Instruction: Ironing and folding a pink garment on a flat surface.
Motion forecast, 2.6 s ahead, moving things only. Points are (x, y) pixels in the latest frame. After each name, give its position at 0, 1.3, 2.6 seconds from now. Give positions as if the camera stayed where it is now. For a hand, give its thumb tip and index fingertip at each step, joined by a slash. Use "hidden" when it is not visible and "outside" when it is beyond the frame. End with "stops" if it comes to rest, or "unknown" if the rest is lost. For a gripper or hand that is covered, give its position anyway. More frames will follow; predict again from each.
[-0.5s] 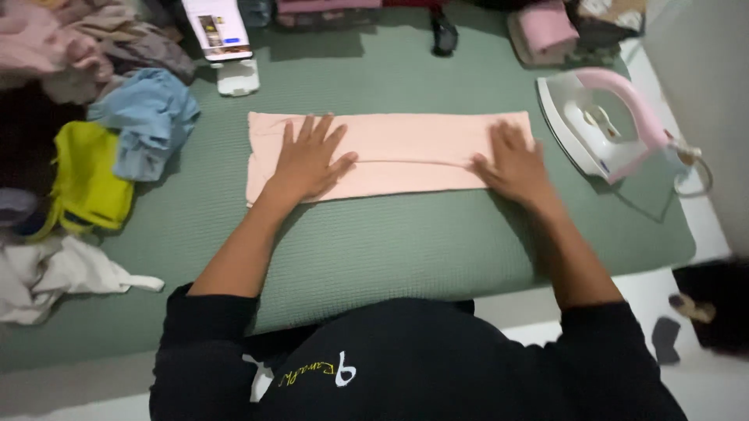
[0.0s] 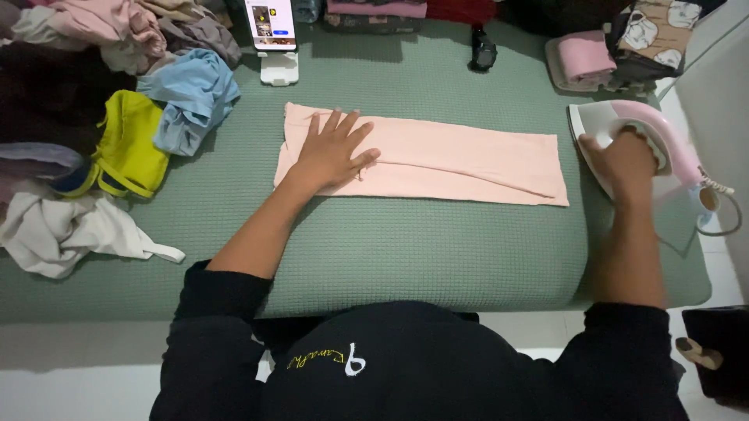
pink and white iron: (638, 146) (580, 150) (638, 156)
right hand: (584, 138)/(624, 131) (529, 136)/(567, 125) (547, 155)/(560, 164)

